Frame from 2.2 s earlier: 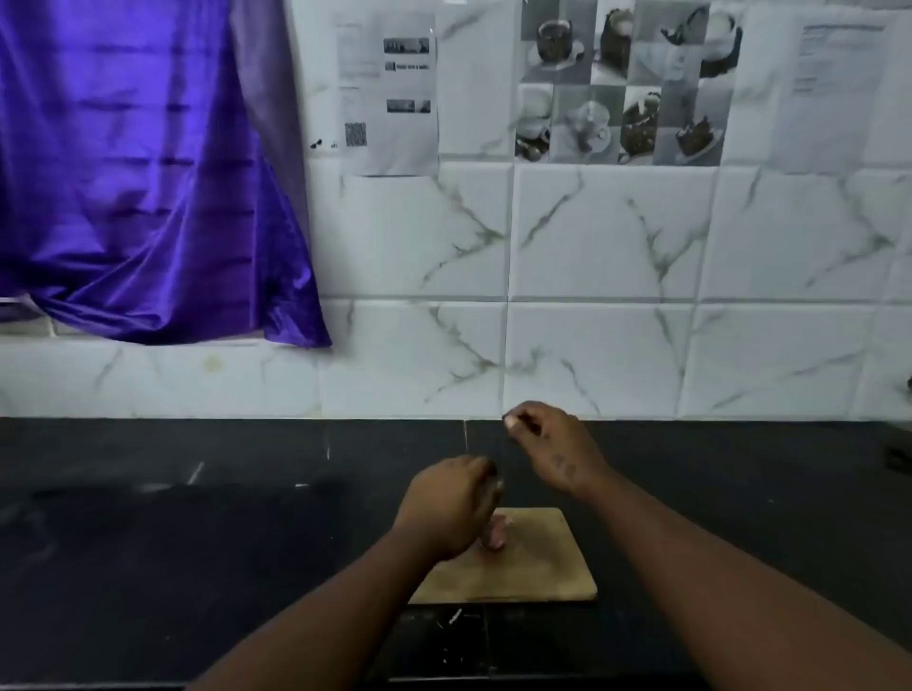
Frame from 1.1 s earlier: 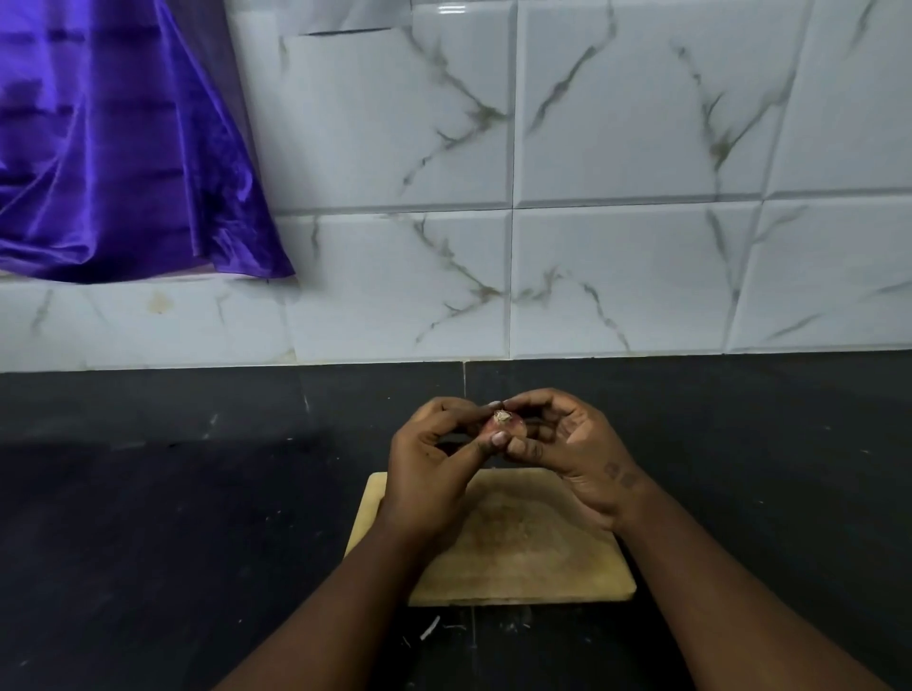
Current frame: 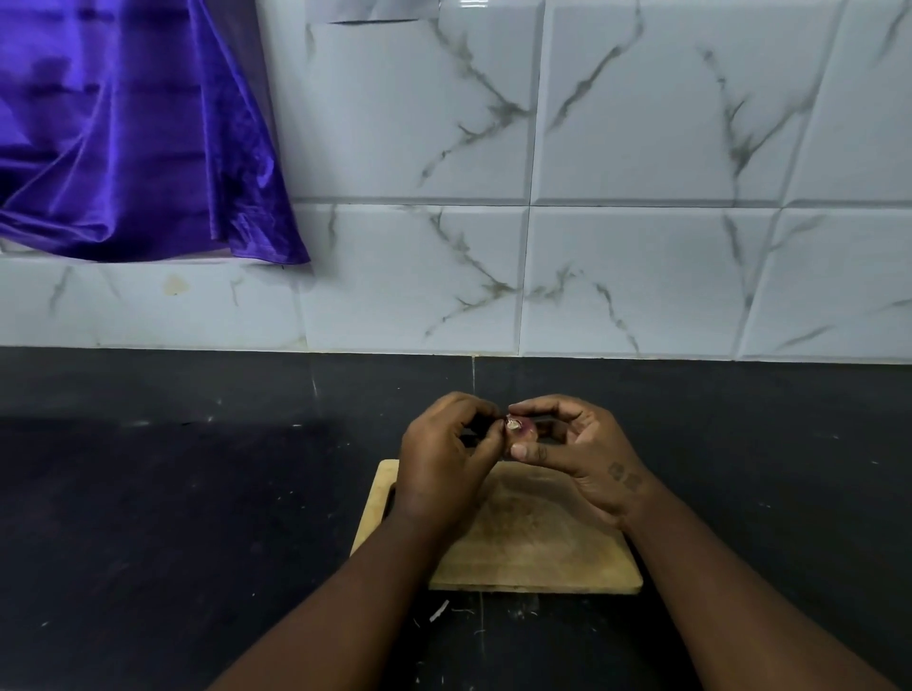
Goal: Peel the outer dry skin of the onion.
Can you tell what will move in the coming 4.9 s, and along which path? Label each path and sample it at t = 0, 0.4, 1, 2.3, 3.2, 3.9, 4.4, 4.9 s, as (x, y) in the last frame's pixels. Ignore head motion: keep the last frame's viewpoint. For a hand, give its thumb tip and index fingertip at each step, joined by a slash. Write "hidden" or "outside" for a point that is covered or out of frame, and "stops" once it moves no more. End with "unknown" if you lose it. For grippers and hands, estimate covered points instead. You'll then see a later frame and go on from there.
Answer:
small red onion: (520, 433) (527, 429) (530, 414) (520, 435) (528, 426) (517, 435) (517, 433) (529, 432)
piece of dry onion skin: hidden hidden (505, 425) hidden (497, 494) stops
right hand: (513, 456)/(514, 411) (520, 449)/(521, 406) (533, 428)/(529, 390) (524, 457)/(515, 410) (534, 437)/(522, 404) (521, 453)/(512, 413) (519, 451)/(510, 412) (536, 433)/(522, 402)

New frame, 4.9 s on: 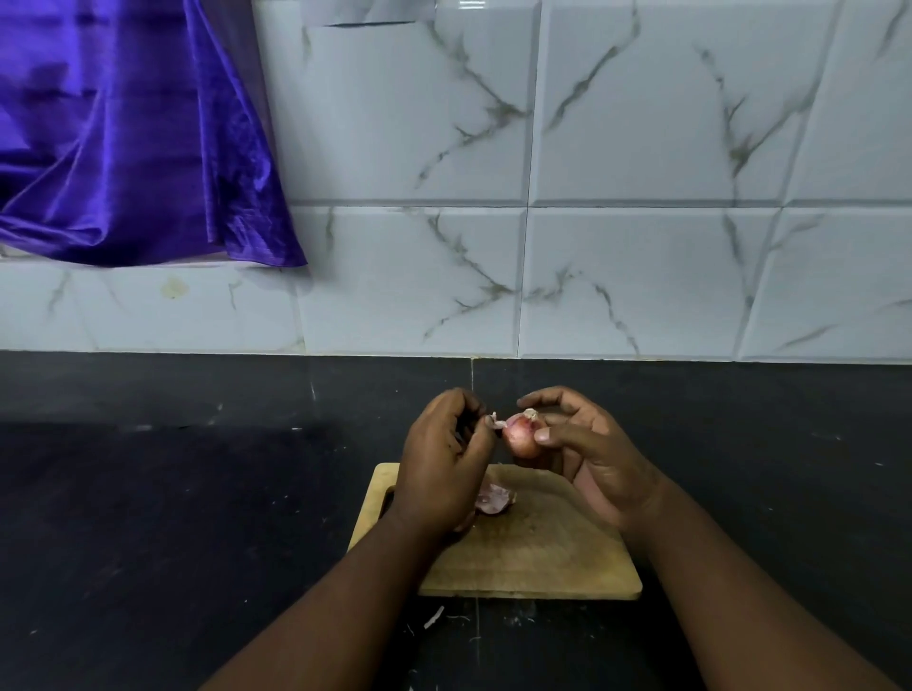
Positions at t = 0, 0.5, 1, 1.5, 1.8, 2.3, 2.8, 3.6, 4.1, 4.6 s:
small red onion: (526, 435) (530, 433) (526, 439) (517, 439) (520, 441) (524, 440) (527, 434) (540, 412) (515, 429) (515, 430)
left hand: (484, 419)/(487, 428) (495, 441)/(486, 471) (503, 431)/(506, 426) (490, 428)/(493, 429) (493, 430)/(493, 431) (505, 424)/(509, 422) (495, 423)/(504, 423) (501, 459)/(513, 452) (503, 428)/(494, 442) (508, 435)/(496, 446)
right hand: (533, 436)/(519, 404) (545, 432)/(517, 408) (513, 458)/(512, 419) (517, 453)/(513, 409) (526, 440)/(510, 420) (524, 436)/(509, 416) (530, 434)/(505, 415) (555, 405)/(529, 388) (520, 449)/(512, 408) (517, 461)/(515, 411)

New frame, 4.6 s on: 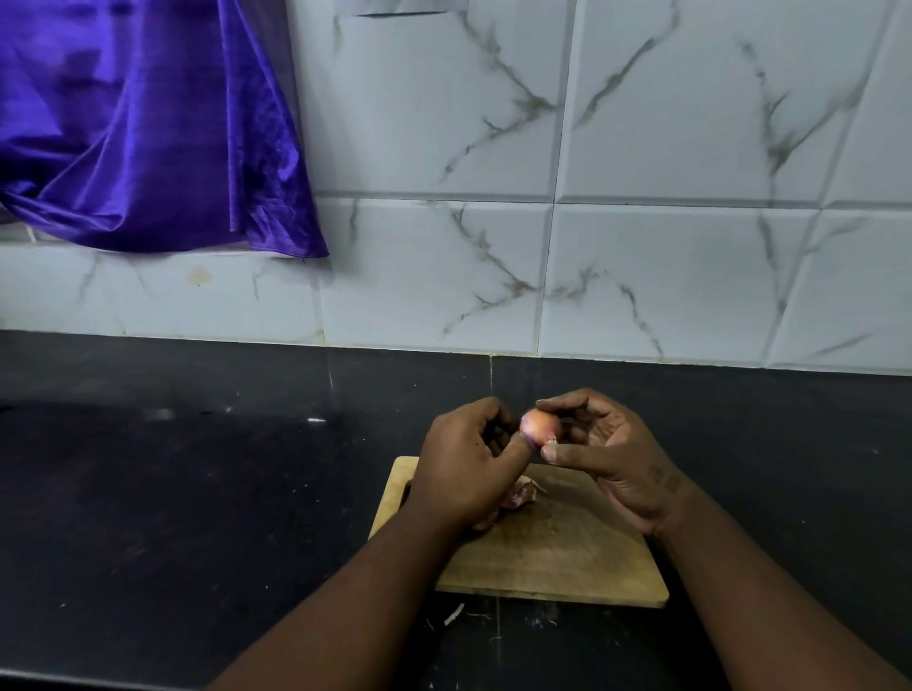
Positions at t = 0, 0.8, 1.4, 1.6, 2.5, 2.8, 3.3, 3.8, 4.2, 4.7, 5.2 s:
small red onion: (540, 429) (540, 430) (541, 431) (543, 429) (544, 427) (542, 429) (542, 429) (542, 428) (554, 413) (539, 427) (542, 427)
left hand: (532, 433)/(520, 444) (524, 424)/(520, 442) (516, 431)/(519, 441) (518, 422)/(523, 438) (525, 425)/(522, 439) (508, 430)/(522, 439) (515, 421)/(523, 431) (511, 420)/(513, 431) (519, 435)/(509, 453) stops
right hand: (542, 460)/(541, 409) (543, 467)/(539, 413) (540, 467)/(540, 413) (544, 464)/(543, 411) (543, 465)/(543, 412) (541, 463)/(542, 410) (541, 467)/(543, 414) (542, 465)/(544, 413) (562, 439)/(557, 394) (542, 455)/(534, 410) (546, 458)/(541, 408)

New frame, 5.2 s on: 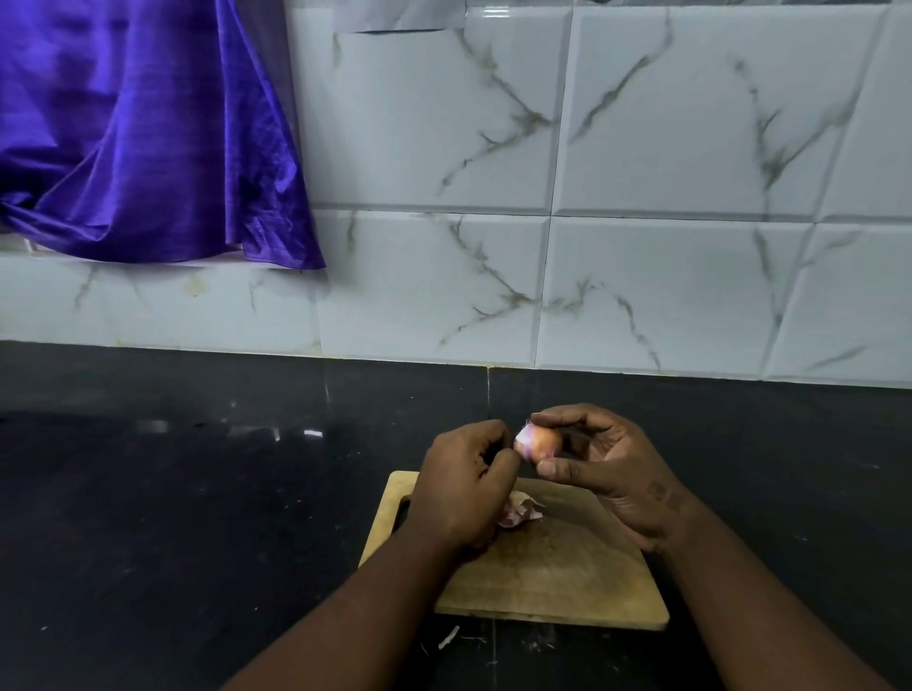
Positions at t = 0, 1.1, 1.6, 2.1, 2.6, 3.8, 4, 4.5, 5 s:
small red onion: (539, 443) (538, 442) (541, 439) (544, 441) (544, 437) (542, 448) (563, 435) (542, 446) (543, 447)
left hand: (511, 446)/(512, 474) (512, 442)/(518, 473) (509, 436)/(513, 456) (504, 439)/(500, 457) (506, 447)/(498, 478) (507, 442)/(501, 471) (488, 433)/(477, 468) (530, 439)/(509, 466) (526, 441)/(519, 465)
right hand: (543, 475)/(538, 423) (542, 477)/(537, 424) (540, 469)/(539, 420) (559, 451)/(539, 414) (556, 444)/(539, 407) (556, 457)/(537, 424) (572, 447)/(546, 414) (547, 462)/(546, 429) (541, 463)/(548, 428)

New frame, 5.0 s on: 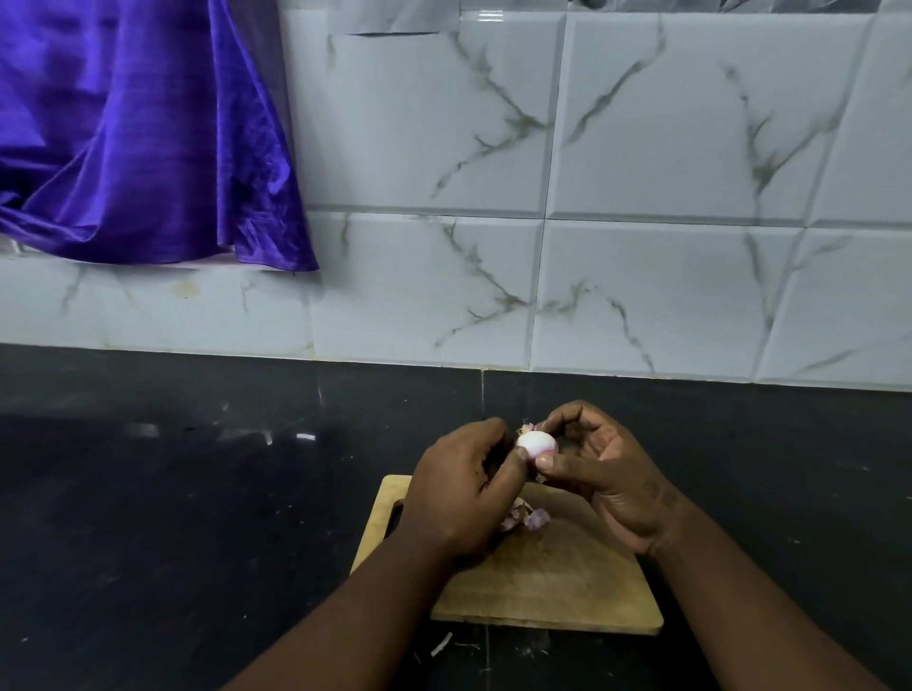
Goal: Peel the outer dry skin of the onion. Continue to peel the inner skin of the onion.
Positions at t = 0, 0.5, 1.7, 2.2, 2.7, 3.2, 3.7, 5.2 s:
left hand: (520, 445)/(513, 469) (513, 447)/(510, 471) (519, 446)/(509, 461) (506, 444)/(502, 455) (509, 442)/(507, 466) (521, 438)/(523, 419) (502, 434)/(510, 433) (537, 467)/(523, 463)
right hand: (535, 467)/(542, 432) (538, 467)/(542, 432) (545, 462)/(545, 426) (546, 461)/(538, 426) (556, 441)/(539, 406) (542, 455)/(538, 423) (521, 467)/(532, 427) (546, 444)/(543, 430)

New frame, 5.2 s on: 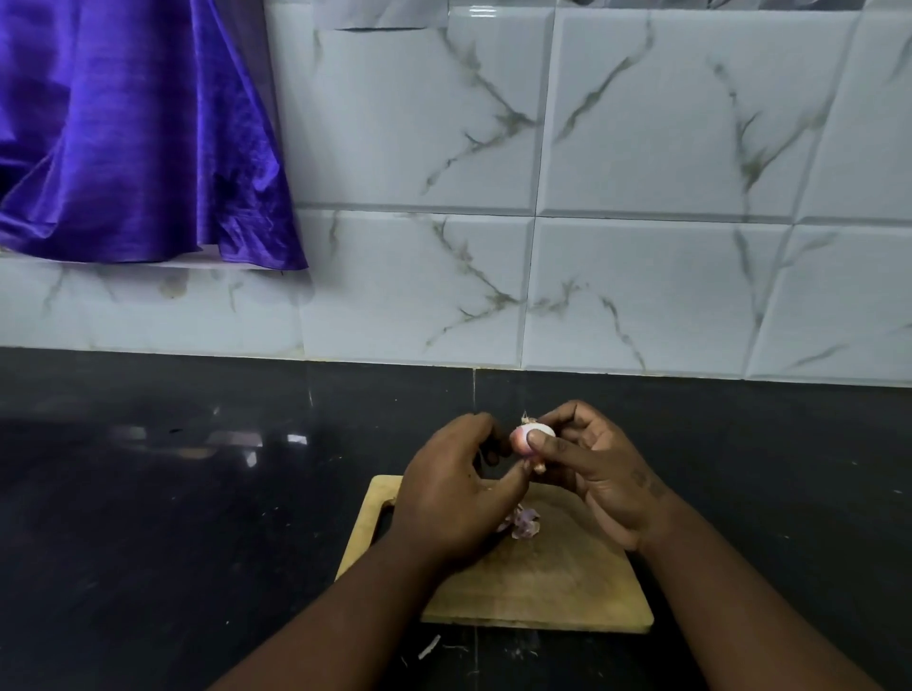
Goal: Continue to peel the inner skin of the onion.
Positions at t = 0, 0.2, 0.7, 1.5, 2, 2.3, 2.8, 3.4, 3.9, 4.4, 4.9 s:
left hand: (526, 465)/(512, 461) (522, 455)/(507, 456) (514, 447)/(508, 446) (508, 442)/(508, 438) (490, 437)/(492, 449) (517, 443)/(510, 450) (499, 444)/(508, 445) (509, 442)/(513, 433) (488, 439)/(484, 448) (527, 451)/(515, 454) (506, 448)/(501, 465)
right hand: (535, 441)/(533, 428) (535, 434)/(531, 425) (526, 448)/(533, 437) (529, 441)/(544, 432) (536, 438)/(538, 428) (522, 445)/(536, 435) (530, 441)/(535, 435) (524, 442)/(544, 433) (534, 443)/(526, 433) (548, 416)/(531, 414) (530, 438)/(526, 430)

